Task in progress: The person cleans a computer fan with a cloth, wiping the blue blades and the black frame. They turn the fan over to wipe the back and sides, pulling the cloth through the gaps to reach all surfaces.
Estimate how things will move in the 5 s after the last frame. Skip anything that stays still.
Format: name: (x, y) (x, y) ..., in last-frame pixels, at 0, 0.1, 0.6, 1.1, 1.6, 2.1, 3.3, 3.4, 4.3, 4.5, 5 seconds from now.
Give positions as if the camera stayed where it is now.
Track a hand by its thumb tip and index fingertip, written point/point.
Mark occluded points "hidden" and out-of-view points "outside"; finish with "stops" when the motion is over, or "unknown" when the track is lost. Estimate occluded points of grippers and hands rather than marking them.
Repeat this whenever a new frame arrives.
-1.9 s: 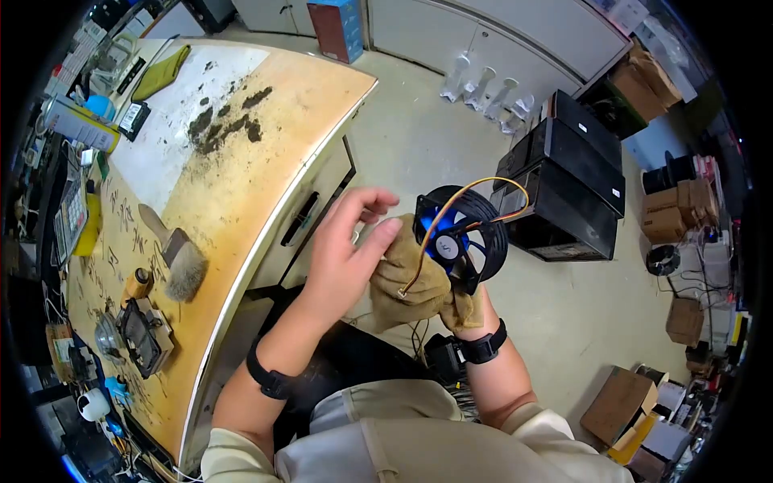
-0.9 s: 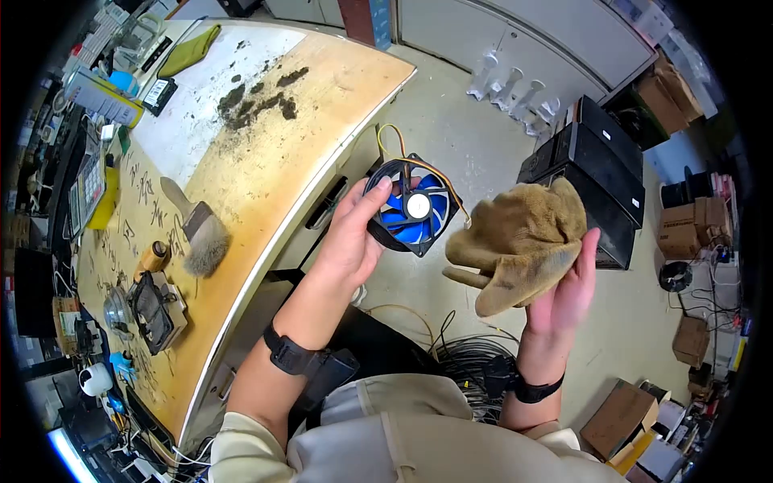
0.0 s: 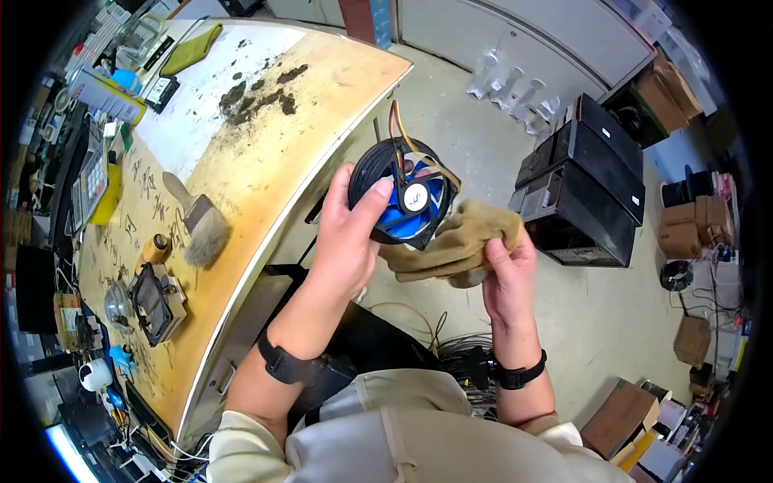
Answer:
black computer fan with blue blades: (401, 192) (412, 194) (420, 194) (401, 207) (393, 208) (417, 231) (430, 238) (430, 240) (415, 227) (423, 233) (428, 244)
tan glove-like cleaning cloth: (461, 245) (481, 241) (470, 240) (441, 249) (472, 234) (473, 235) (435, 284) (431, 285) (456, 257) (460, 263) (443, 272)
left hand: (390, 179)/(390, 160) (396, 184)/(398, 159) (406, 192)/(407, 166) (399, 217)/(386, 179) (375, 220)/(366, 169) (408, 255)/(392, 198) (413, 258)/(402, 211) (412, 256)/(401, 209) (394, 230)/(376, 181) (397, 246)/(383, 191) (401, 262)/(394, 214)
right hand: (488, 239)/(485, 215) (491, 246)/(494, 222) (463, 254)/(463, 237) (446, 233)/(438, 234) (496, 267)/(487, 203) (462, 238)/(466, 189) (445, 251)/(445, 212) (443, 249)/(443, 212) (453, 247)/(447, 209) (459, 242)/(455, 201) (446, 246)/(446, 212)

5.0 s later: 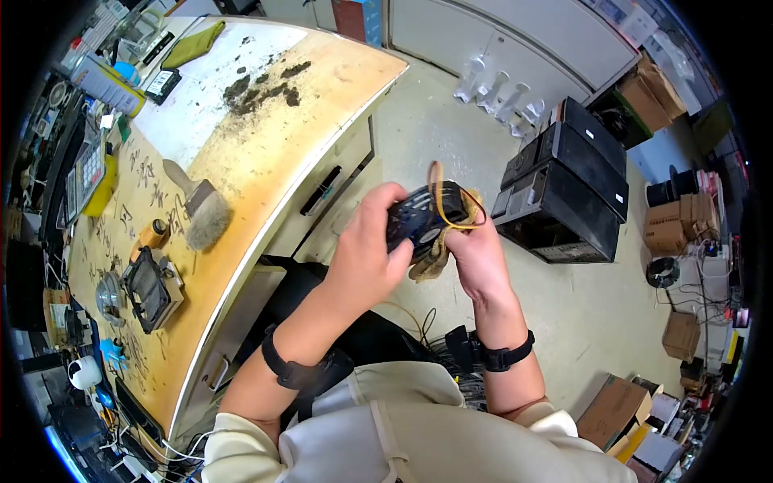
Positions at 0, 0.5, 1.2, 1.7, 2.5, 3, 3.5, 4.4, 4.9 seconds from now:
black computer fan with blue blades: (425, 221) (410, 218) (403, 220) (405, 230) (400, 253) (392, 256) (396, 232) (409, 252) (405, 265)
tan glove-like cleaning cloth: (437, 254) (451, 244) (471, 225) (467, 228) (425, 226) (426, 246) (434, 245) (474, 204) (440, 248)
left hand: (399, 239)/(395, 192) (386, 228)/(389, 186) (381, 233)/(383, 184) (386, 215)/(387, 190) (394, 238)/(396, 207) (386, 246)/(395, 215) (398, 221)/(392, 190) (409, 276)/(404, 227) (410, 277)/(402, 241)
right hand: (440, 228)/(439, 197) (440, 220)/(429, 202) (485, 202)/(466, 186) (465, 207)/(446, 189) (427, 239)/(415, 200) (419, 243)/(410, 207) (430, 225)/(423, 202) (472, 236)/(463, 207) (439, 256)/(433, 243)

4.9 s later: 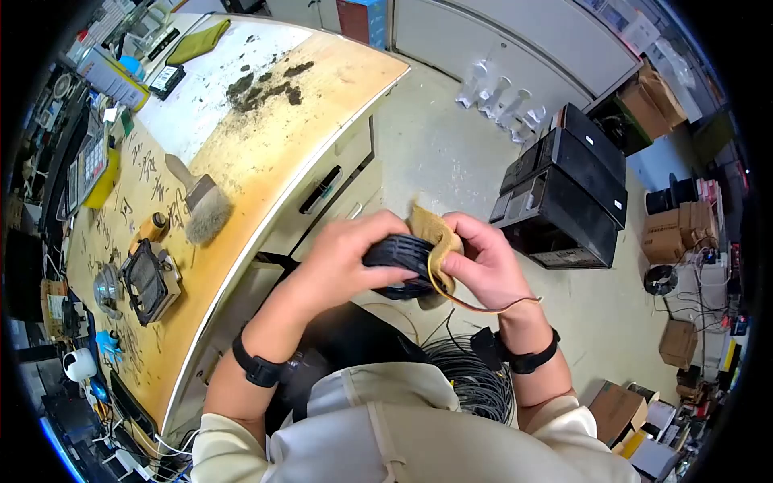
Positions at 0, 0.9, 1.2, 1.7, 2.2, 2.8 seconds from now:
black computer fan with blue blades: (401, 263) (406, 251) (391, 242) (428, 251) (417, 230) (401, 258)
tan glove-like cleaning cloth: (436, 246) (484, 225) (501, 230) (461, 214) (464, 255) (434, 304)
left hand: (406, 275)/(399, 239) (405, 274)/(391, 232) (392, 263)/(374, 225) (433, 270)/(429, 229) (425, 253)/(395, 203) (386, 286)/(355, 229)
right hand: (435, 255)/(429, 241) (529, 211)/(492, 191) (555, 223)/(530, 201) (458, 250)/(449, 217) (479, 221)/(454, 215) (449, 252)/(423, 232)

